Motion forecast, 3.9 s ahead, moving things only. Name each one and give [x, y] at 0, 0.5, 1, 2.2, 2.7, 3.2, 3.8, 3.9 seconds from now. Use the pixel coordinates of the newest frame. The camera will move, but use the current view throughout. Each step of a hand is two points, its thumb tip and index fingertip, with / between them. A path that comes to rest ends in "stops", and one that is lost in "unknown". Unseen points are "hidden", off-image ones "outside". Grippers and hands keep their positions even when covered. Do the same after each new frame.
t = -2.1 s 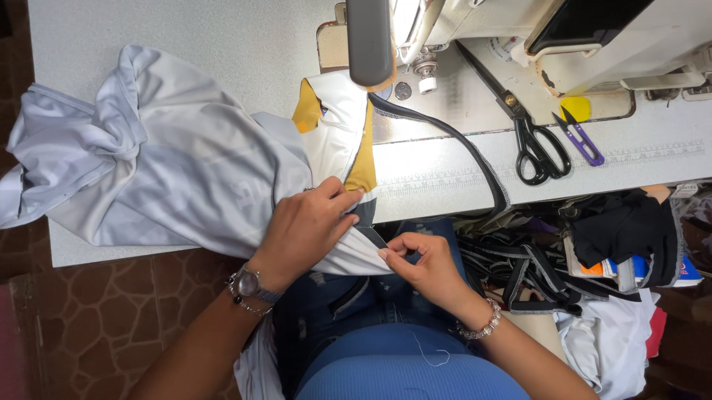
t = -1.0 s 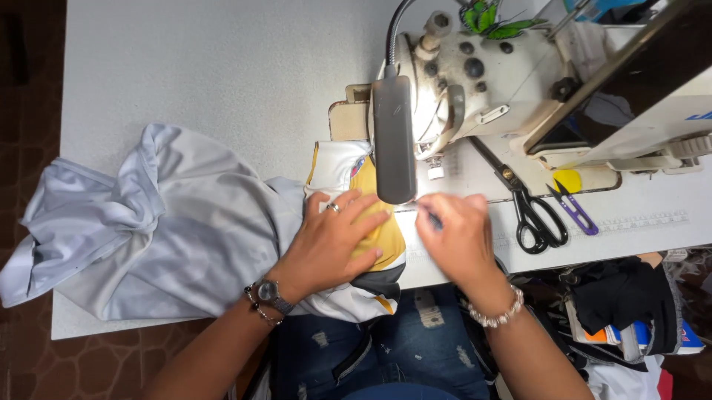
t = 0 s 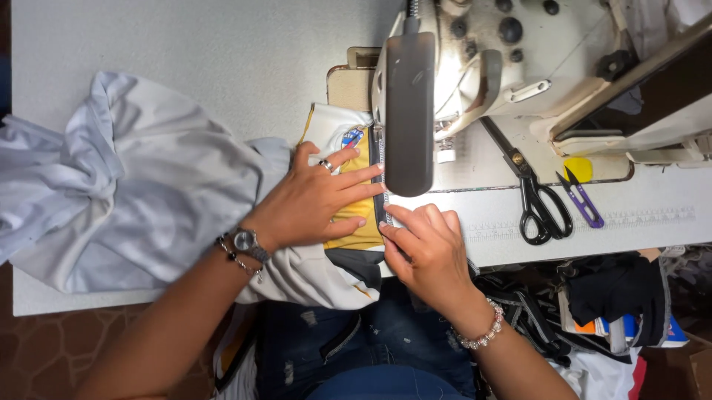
light grey jersey with yellow and dark panels: [178, 200] [176, 189] [178, 191] [186, 201] [205, 230] [212, 218] [211, 214] [209, 212]
dark collar trim strip: [382, 217] [409, 199] [382, 215] [416, 184] [416, 184] [384, 197] stops
left hand: [365, 218]/[378, 191] [358, 188]/[373, 161] [365, 217]/[377, 188] [305, 274]/[335, 252] [339, 207]/[328, 196] [381, 212]/[386, 181] [374, 215]/[379, 191] [369, 215]/[380, 189]
right hand: [388, 233]/[383, 230] [404, 210]/[407, 203] [391, 233]/[388, 230] [418, 269]/[399, 269] [424, 266]/[407, 268] [398, 220]/[392, 210] [402, 225]/[397, 224] [397, 227]/[392, 224]

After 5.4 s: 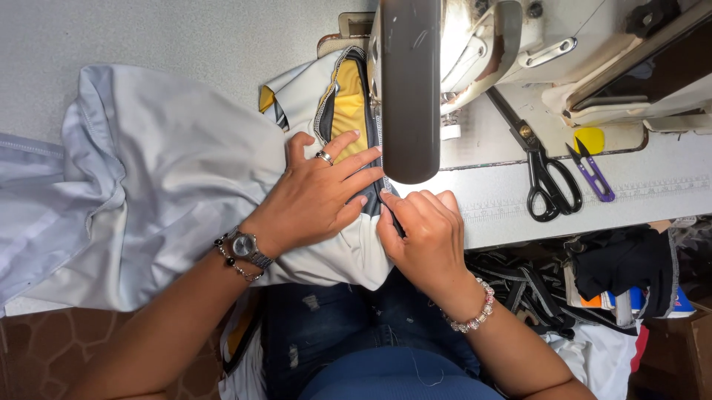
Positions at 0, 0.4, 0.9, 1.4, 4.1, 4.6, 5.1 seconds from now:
light grey jersey with yellow and dark panels: [184, 189] [171, 187] [178, 171] [179, 173] [164, 159] [151, 162] [149, 167]
dark collar trim strip: [377, 167] [373, 154] [394, 136] [376, 145] [365, 118] stops
left hand: [363, 195]/[381, 170] [358, 198]/[380, 172] [352, 180]/[361, 172] [359, 181]/[362, 175] [347, 152]/[370, 141] [345, 153]/[365, 137] [340, 150]/[367, 139]
right hand: [386, 207]/[384, 199] [383, 208]/[377, 199] [424, 175]/[437, 194] [379, 197]/[379, 190] unknown

